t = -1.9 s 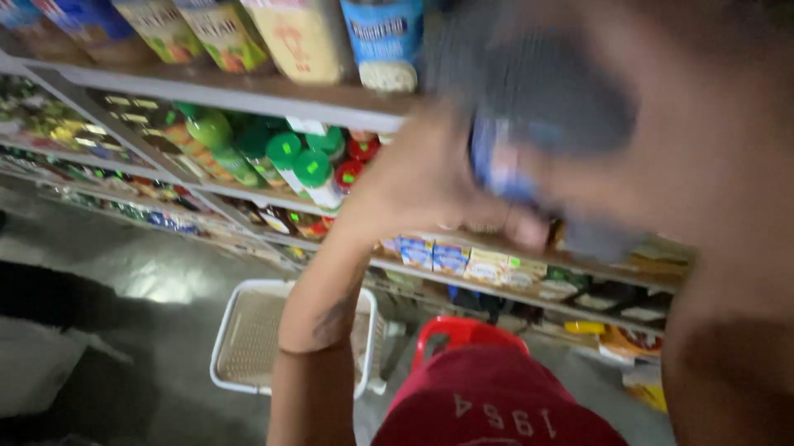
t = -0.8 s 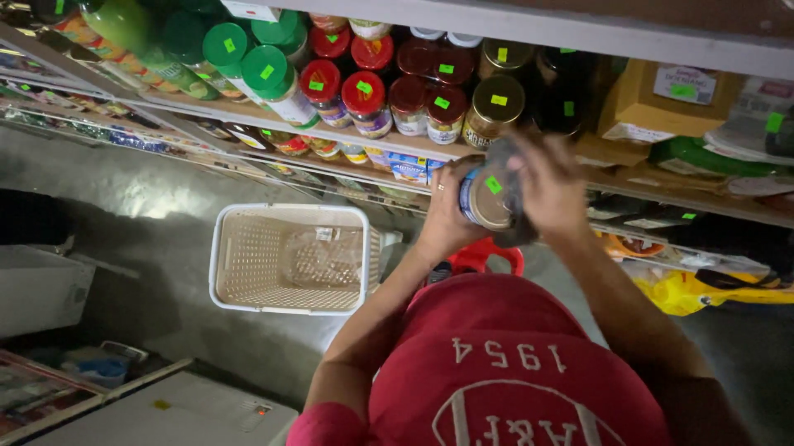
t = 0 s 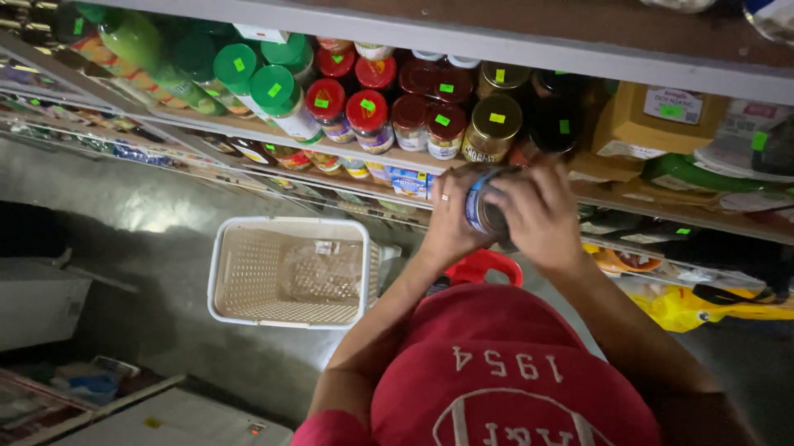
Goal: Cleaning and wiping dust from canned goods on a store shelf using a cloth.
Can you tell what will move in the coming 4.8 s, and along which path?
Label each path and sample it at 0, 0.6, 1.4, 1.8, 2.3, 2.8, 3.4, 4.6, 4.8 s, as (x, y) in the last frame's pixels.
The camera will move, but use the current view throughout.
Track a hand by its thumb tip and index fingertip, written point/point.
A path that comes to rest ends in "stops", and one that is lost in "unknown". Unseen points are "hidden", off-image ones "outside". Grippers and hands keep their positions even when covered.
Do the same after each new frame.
gray cloth: (502, 213) (506, 171) (512, 179) (492, 200) (469, 143) (476, 246) (483, 253) (493, 213) (480, 202)
blue Progresso soup can: (488, 204) (486, 193) (478, 186) (462, 182) (471, 202) (469, 173) (482, 193) (461, 193) (449, 177)
left hand: (507, 230)/(479, 177) (511, 225)/(477, 168) (465, 179)/(443, 147) (448, 161)/(429, 157) (450, 170)/(433, 156) (463, 189)/(435, 123) (498, 249)/(456, 152) (501, 202)/(428, 120) (446, 154)/(399, 128)
right hand: (497, 186)/(501, 181) (488, 169)/(499, 170) (517, 152)/(519, 137) (488, 148)/(494, 144) (493, 200)/(477, 175) (504, 172)/(475, 156) (501, 171)/(506, 161) (496, 152)/(486, 148) (485, 194)/(479, 149)

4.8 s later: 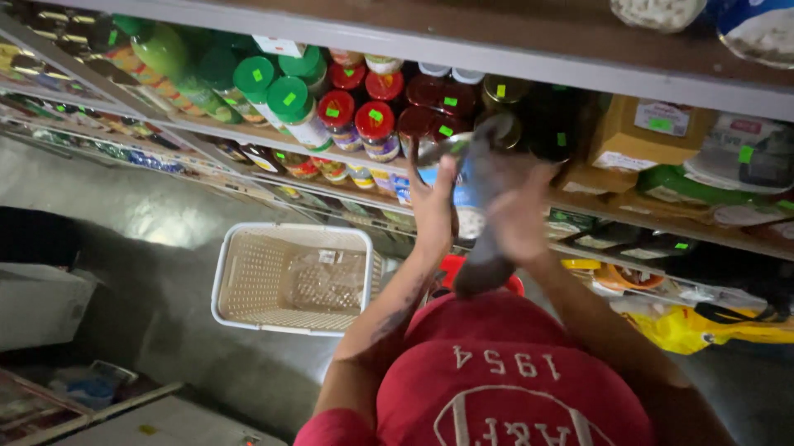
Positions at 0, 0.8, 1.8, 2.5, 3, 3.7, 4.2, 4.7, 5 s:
gray cloth: (486, 211) outside outside outside outside (595, 224) (484, 216) (525, 229) (515, 205)
blue Progresso soup can: (457, 186) outside outside outside outside hidden hidden hidden hidden
blue Progresso soup can: hidden outside outside outside outside (539, 212) (506, 191) (493, 203) (492, 207)
right hand: (491, 202)/(486, 159) outside outside outside unknown

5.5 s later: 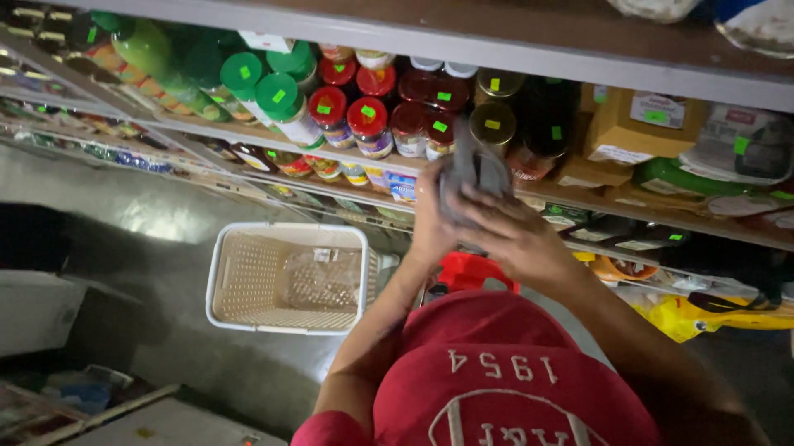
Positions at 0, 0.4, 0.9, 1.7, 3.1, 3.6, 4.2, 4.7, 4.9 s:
gray cloth: (474, 180) (494, 191) (497, 178) (495, 282) (485, 271) (527, 199) outside outside outside
blue Progresso soup can: (469, 196) (472, 197) (474, 197) (501, 242) (504, 233) (516, 224) outside outside outside
left hand: (496, 222)/(457, 163) (497, 217)/(465, 167) (510, 216)/(473, 158) (484, 294)/(489, 204) (497, 276)/(486, 195) (503, 237)/(518, 201) outside outside outside
right hand: (473, 247)/(461, 217) (501, 210)/(498, 186) (494, 213)/(488, 192) (519, 176)/(499, 178) (552, 186)/(495, 193) (543, 184)/(520, 197) outside outside outside

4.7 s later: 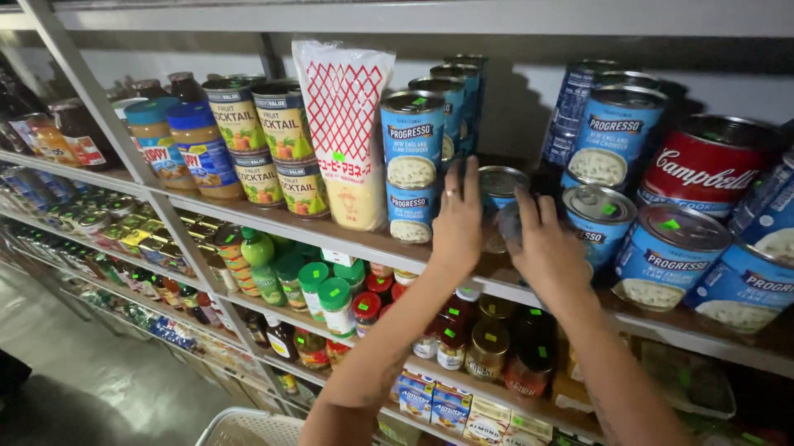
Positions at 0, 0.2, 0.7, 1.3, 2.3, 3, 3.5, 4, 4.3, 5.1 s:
gray cloth: (509, 225) (510, 231) (536, 275) (507, 238) (497, 222) (640, 212) (793, 342) (532, 378) (537, 371) (589, 369)
blue Progresso soup can: (499, 198) (495, 199) (505, 180) hidden hidden (528, 168) (528, 168) hidden hidden hidden
blue Progresso soup can: (613, 136) (613, 136) (613, 136) (613, 136) (613, 136) (631, 138) (626, 283) (542, 367) (521, 388) (540, 387)
left hand: (486, 215)/(470, 162) (481, 220)/(490, 186) (490, 184)/(498, 190) (521, 144)/(505, 137) (519, 120)/(512, 111) (641, 144)/(612, 131) (616, 347)/(578, 239) (534, 409)/(513, 352) (544, 417)/(515, 353) (550, 441)/(519, 366)
right hand: (513, 244)/(517, 194) (510, 249)/(511, 194) (510, 227)/(526, 206) (507, 168)/(520, 169) (476, 169)/(489, 161) (615, 197)/(650, 175) outside (529, 424)/(535, 403) (537, 415)/(538, 388) (600, 387)/(588, 401)

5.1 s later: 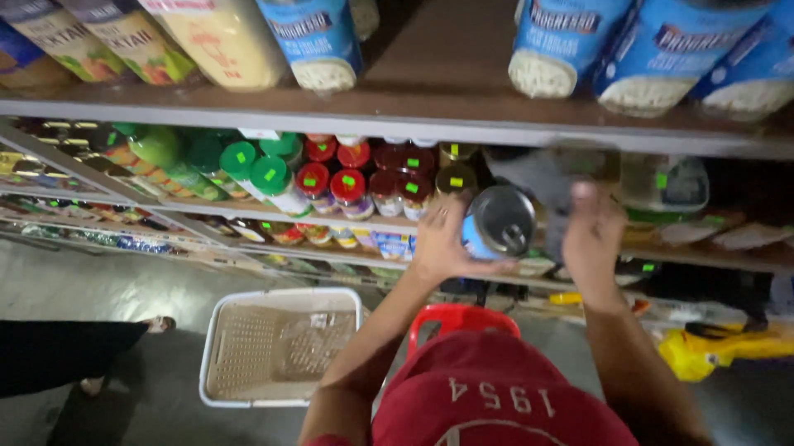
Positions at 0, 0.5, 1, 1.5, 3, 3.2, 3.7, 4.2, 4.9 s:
gray cloth: (552, 186) (481, 198) (482, 199) (474, 207) (538, 218) (486, 224) (489, 216) (480, 293) (474, 221)
blue Progresso soup can: (498, 224) (483, 230) (471, 234) (469, 236) (480, 229) (469, 237) (461, 203) (480, 229) (454, 220)
left hand: (515, 270)/(477, 206) (494, 235)/(461, 189) (464, 209)/(438, 201) (494, 269)/(459, 213) (493, 274)/(456, 204) (498, 261)/(465, 208) (471, 208)/(428, 195) (491, 276)/(455, 208) (446, 210)/(427, 206)
right hand: (564, 201)/(552, 218) (487, 229)/(488, 216) (484, 216)/(493, 184) (474, 222)/(481, 221) (529, 232)/(527, 244) (475, 257)/(502, 255) (489, 256)/(493, 216) (515, 216)/(498, 216) (467, 247)/(489, 195)

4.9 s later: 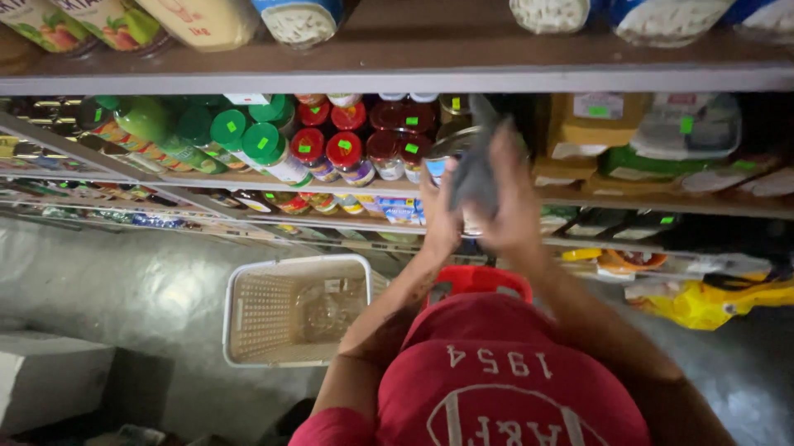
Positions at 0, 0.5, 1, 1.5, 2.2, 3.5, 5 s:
gray cloth: (475, 173) (485, 240) (480, 182) (435, 195) (446, 170) outside outside
blue Progresso soup can: (457, 173) (491, 176) (442, 162) (432, 159) (440, 194) outside outside
left hand: (445, 163)/(426, 160) (496, 233)/(467, 144) (416, 155)/(437, 152) (400, 158)/(442, 153) (469, 218)/(441, 171) outside outside
right hand: (467, 203)/(491, 143) (505, 171)/(491, 174) (451, 231)/(450, 213) (436, 225)/(427, 204) (457, 180)/(463, 187) outside outside

